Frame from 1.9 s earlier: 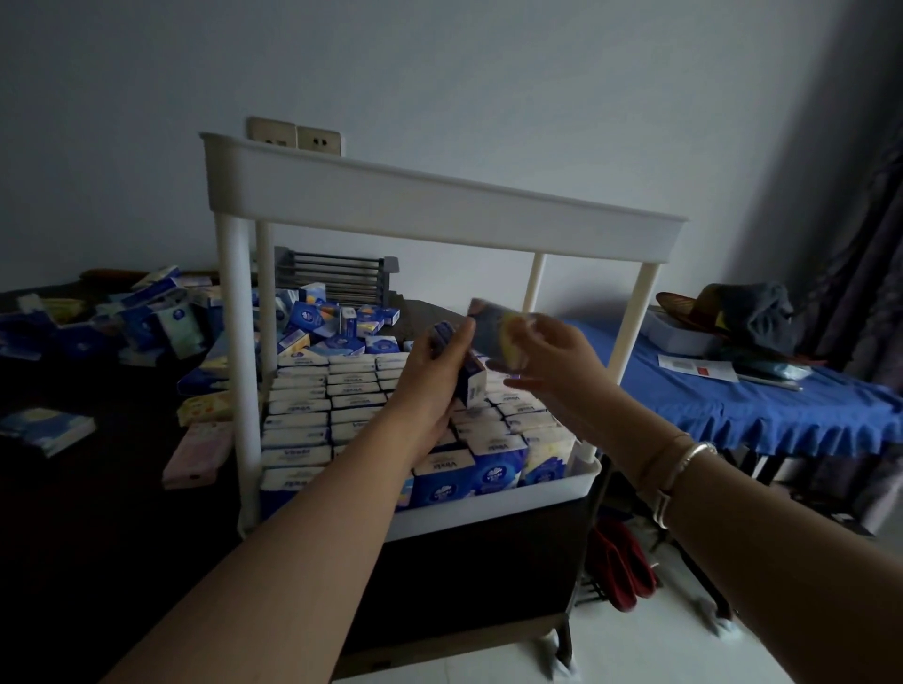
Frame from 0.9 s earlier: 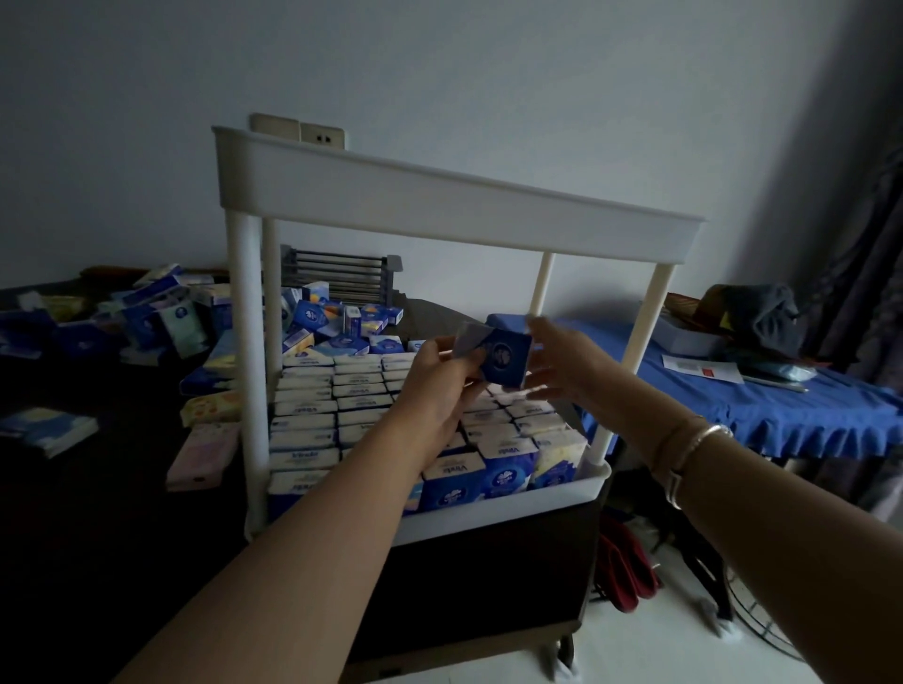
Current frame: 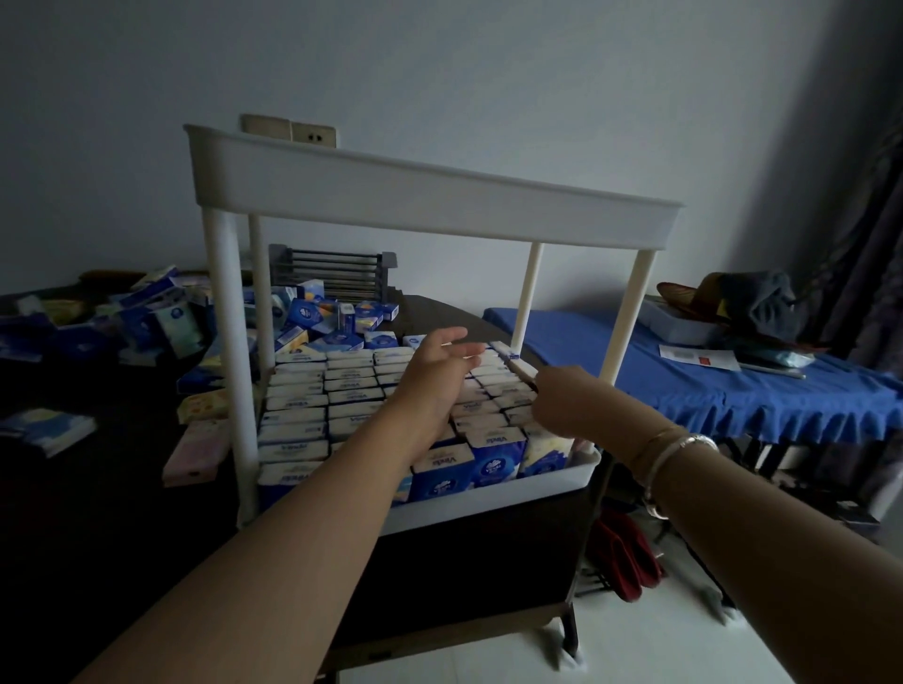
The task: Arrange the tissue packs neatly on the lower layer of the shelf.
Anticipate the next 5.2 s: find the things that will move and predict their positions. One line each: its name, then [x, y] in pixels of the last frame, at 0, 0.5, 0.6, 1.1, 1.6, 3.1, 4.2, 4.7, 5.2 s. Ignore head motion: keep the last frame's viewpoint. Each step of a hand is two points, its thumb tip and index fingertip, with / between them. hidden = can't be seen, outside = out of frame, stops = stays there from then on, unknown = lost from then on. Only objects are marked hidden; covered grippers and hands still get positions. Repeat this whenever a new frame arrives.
light blue and orange tissue pack: hidden hidden outside outside outside outside [249, 428] [127, 510] [257, 496]
dark blue tissue pack: hidden hidden outside outside hidden outside [338, 360] [249, 431] [331, 425]
blue tissue pack with white end: hidden hidden hidden hidden hidden [12, 338] [388, 479] [297, 501] [304, 500]
left hand: [477, 359]/[472, 331] [444, 339]/[466, 322] [380, 362]/[403, 350] outside outside outside [324, 443]/[288, 348] [217, 527]/[194, 423] [322, 520]/[290, 422]
right hand: [542, 398]/[541, 399] [506, 378]/[498, 349] [454, 383]/[445, 348] outside outside [36, 341]/[44, 323] [420, 466]/[398, 413] [315, 464]/[288, 426] [322, 434]/[315, 433]

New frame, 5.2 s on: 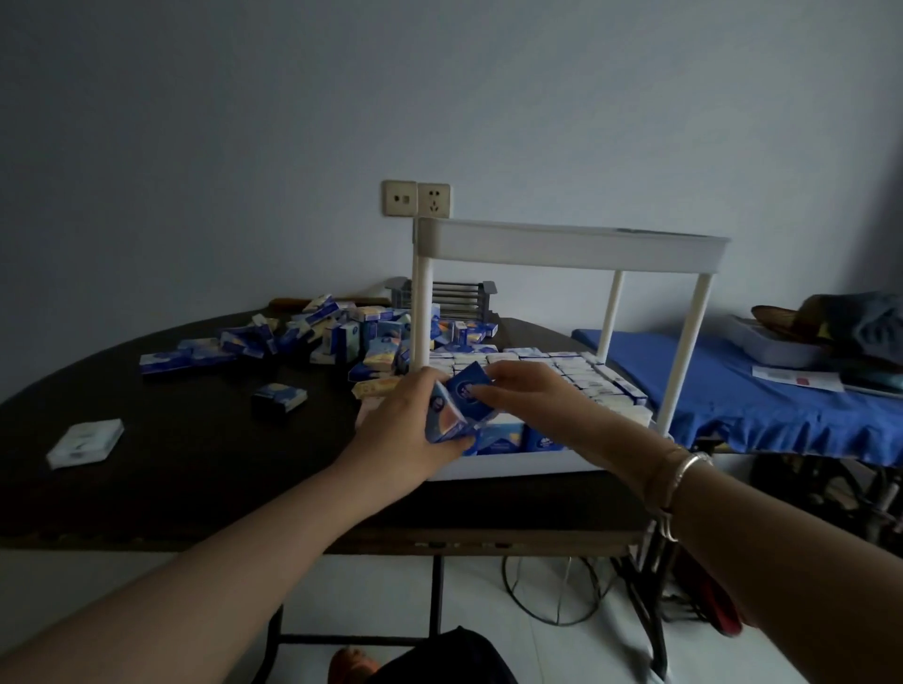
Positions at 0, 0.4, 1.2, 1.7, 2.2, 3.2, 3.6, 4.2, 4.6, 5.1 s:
light blue and orange tissue pack: [444, 415] [445, 458] [501, 406] [560, 414] [539, 425] stops
dark blue tissue pack: [473, 391] [507, 421] [506, 426] stops
blue and pale green tissue pack: [343, 366] [343, 366] [343, 366] [343, 366] [343, 366] [343, 366] [352, 370] [329, 378] [300, 375] [530, 406]
blue and orange tissue pack: [375, 350] [375, 350] [375, 350] [375, 350] [375, 350] [375, 350] [375, 349] [348, 362] [353, 373] [590, 395]
left hand: [477, 435]/[456, 380] [456, 484]/[466, 409] [535, 457]/[503, 355] [501, 436]/[510, 387] [503, 440]/[507, 384] [289, 388]/[296, 359] [347, 383]/[357, 353] [336, 397]/[333, 358] [325, 364]/[317, 367] [560, 394]/[526, 394]
right hand: [476, 386]/[468, 390] [520, 404]/[494, 373] [507, 412]/[498, 407] [576, 395]/[557, 378] [552, 438]/[527, 400] [343, 382]/[352, 356] [368, 367]/[374, 344] [353, 363]/[358, 360] [340, 375]/[349, 359] [593, 398]/[587, 377]

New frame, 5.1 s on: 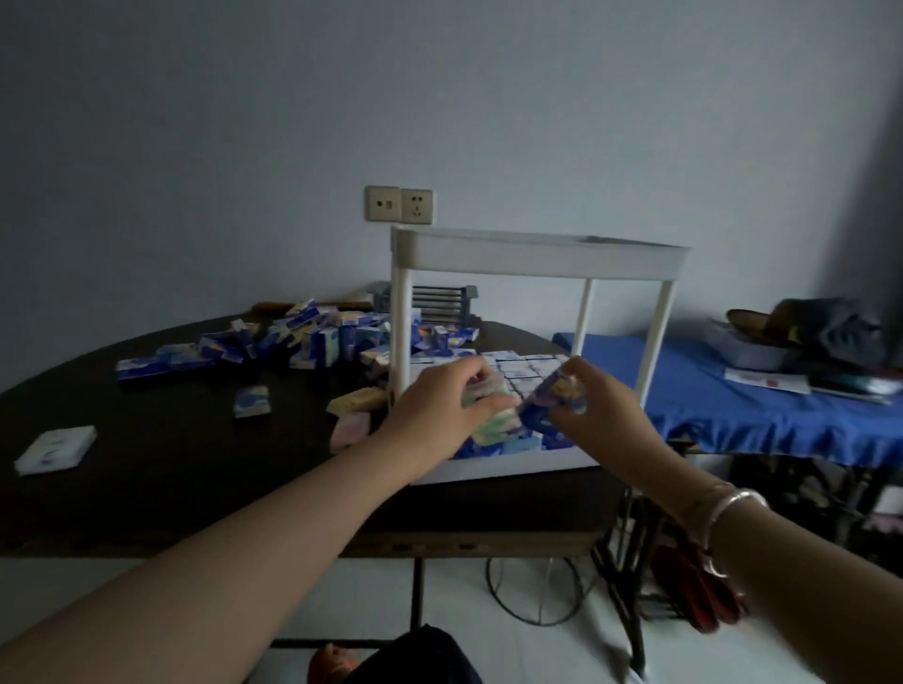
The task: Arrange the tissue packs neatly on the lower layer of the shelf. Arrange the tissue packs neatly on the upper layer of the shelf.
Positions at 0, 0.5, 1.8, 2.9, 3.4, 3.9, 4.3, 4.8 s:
blue and pale green tissue pack: [491, 412] [587, 406] hidden hidden hidden hidden hidden hidden
blue and orange tissue pack: [552, 401] [615, 410] hidden hidden hidden hidden hidden hidden
light blue and pink tissue pack: hidden hidden hidden [303, 343] [276, 333] [260, 343] [248, 332] [194, 188]
two-tone blue tissue pack: hidden hidden hidden hidden hidden [371, 342] [318, 325] [254, 178]
left hand: [519, 400]/[488, 400] [601, 407]/[585, 386] [464, 404]/[471, 380] [260, 348]/[260, 334] [255, 329]/[257, 337] [256, 330]/[248, 327] [245, 318]/[237, 309] [189, 169]/[183, 156]
right hand: [554, 403]/[549, 383] [619, 422]/[603, 394] [518, 417]/[497, 369] [298, 347]/[309, 318] [288, 330]/[287, 321] [353, 370]/[364, 345] [299, 334]/[339, 318] [243, 168]/[245, 165]

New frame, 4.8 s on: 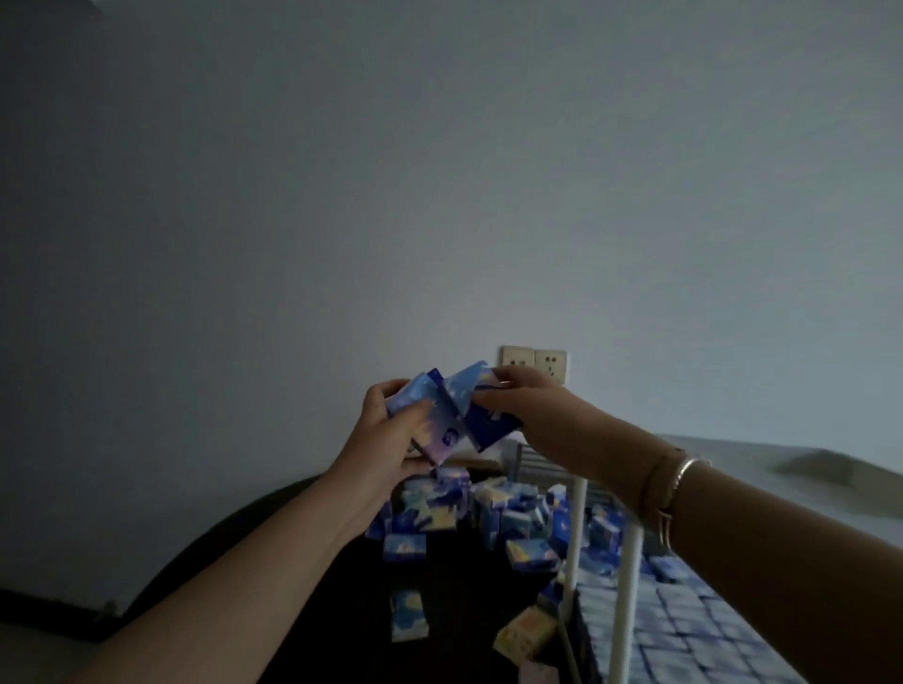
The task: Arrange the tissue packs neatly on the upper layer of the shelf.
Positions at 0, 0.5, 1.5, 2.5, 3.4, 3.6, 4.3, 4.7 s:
light blue and pink tissue pack: [427, 417] [631, 371] [657, 409] [620, 413] [613, 408] [618, 407] [596, 425] hidden
two-tone blue tissue pack: [481, 405] [659, 374] [667, 396] [626, 433] [611, 440] [615, 441] [611, 432] [611, 432]
left hand: [427, 400]/[422, 385] [617, 354]/[612, 346] [668, 374]/[667, 397] [614, 458]/[592, 435] [590, 452]/[565, 418] [599, 446]/[567, 419] [376, 497]/[375, 457] [365, 555]/[360, 522]
right hand: [474, 396]/[472, 390] [644, 362]/[632, 348] [653, 380]/[637, 399] [623, 429]/[608, 398] [612, 460]/[612, 444] [657, 438]/[644, 430] [430, 480]/[431, 458] [421, 553]/[417, 533]

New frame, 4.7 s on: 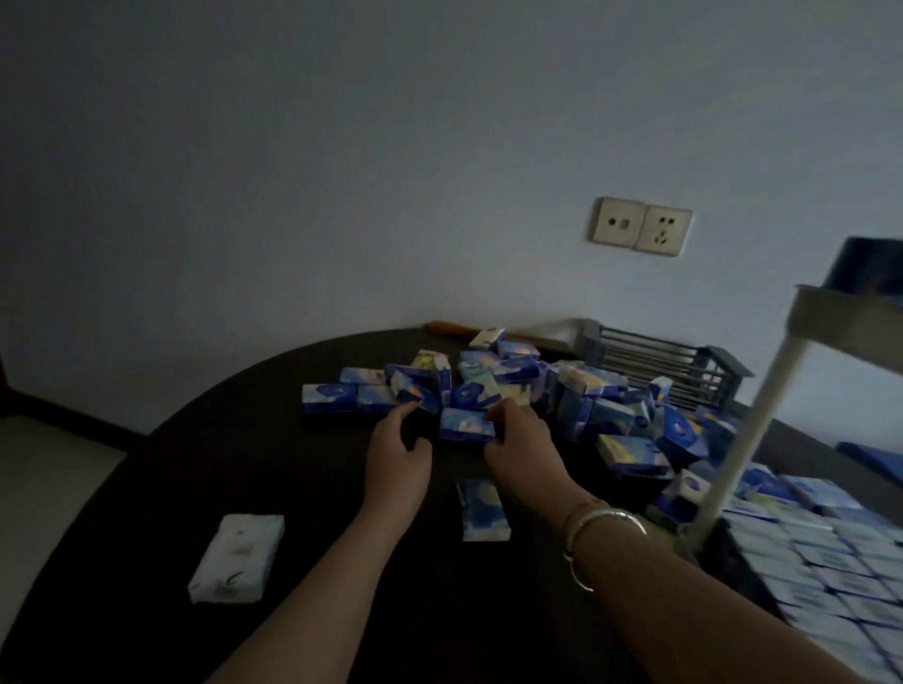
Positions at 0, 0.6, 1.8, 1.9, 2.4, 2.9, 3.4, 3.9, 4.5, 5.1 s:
blue and pink tissue pack: [467, 426] [402, 422] [373, 420] [375, 422] [377, 434] [423, 312] outside outside outside outside
blue tissue pack with white end: hidden [434, 376] [395, 415] [396, 418] [394, 426] [449, 297] outside outside outside outside
dark blue tissue pack: hidden [457, 393] [456, 410] [452, 415] [457, 420] [468, 278] outside outside outside outside
left hand: [422, 434]/[415, 393] [409, 395]/[386, 383] [405, 405]/[377, 385] [408, 405]/[380, 384] [417, 421]/[378, 399] [471, 274]/[428, 282] outside outside outside outside
right hand: [494, 440]/[488, 415] [419, 425]/[412, 418] [460, 424]/[467, 398] [467, 422]/[472, 408] [457, 442]/[460, 416] [496, 285]/[468, 278] outside outside outside outside

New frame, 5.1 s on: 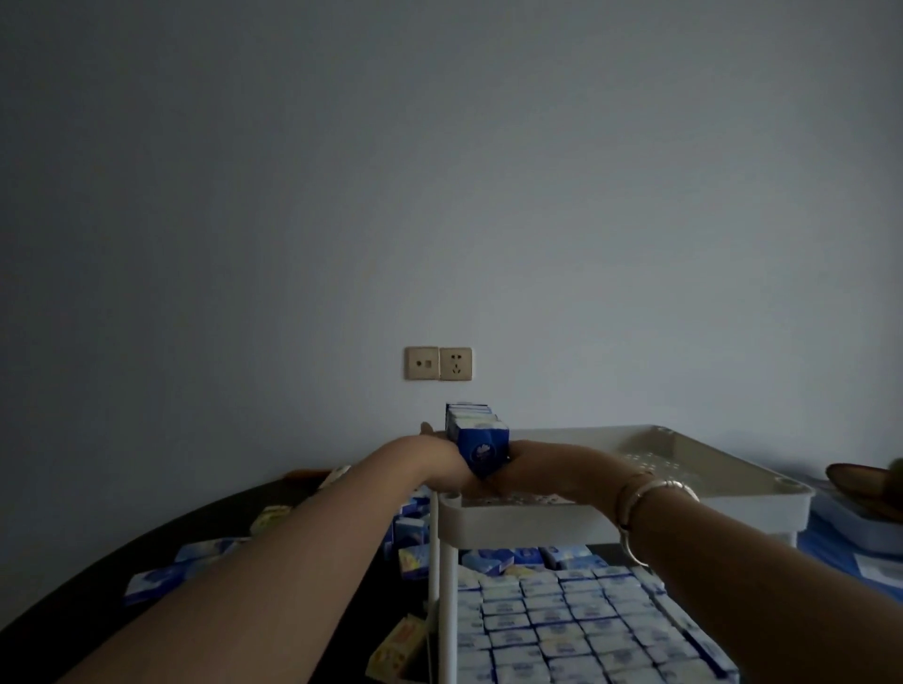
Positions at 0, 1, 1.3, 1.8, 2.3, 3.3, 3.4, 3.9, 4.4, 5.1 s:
dark blue and orange tissue pack: [242, 563] [242, 563] [242, 566] [212, 567] [234, 567] [219, 599] [213, 577] [251, 451] [511, 456] [489, 449]
cream and blue tissue pack: [319, 551] [319, 551] [319, 551] [319, 551] [284, 575] [217, 584] [209, 565] [220, 433] [509, 420] [487, 436]
dark blue tissue pack: [338, 523] [338, 523] [338, 523] [338, 523] [338, 523] [253, 545] [230, 539] [236, 405] [507, 402] [481, 426]
left hand: [477, 470]/[471, 439] [196, 598]/[201, 568] [214, 585]/[207, 562] [217, 555]/[197, 554] [235, 551]/[224, 549] [219, 559]/[196, 564] [207, 542]/[189, 552] [175, 399]/[272, 417] [452, 477]/[442, 432] [521, 508]/[495, 483]
right hand: [479, 486]/[476, 474] [267, 584]/[277, 542] [248, 586]/[251, 556] [214, 588]/[218, 576] [285, 589]/[283, 567] [250, 548]/[254, 537] [233, 537]/[234, 533] [200, 493]/[234, 426] [504, 471]/[491, 414] [498, 475]/[483, 402]

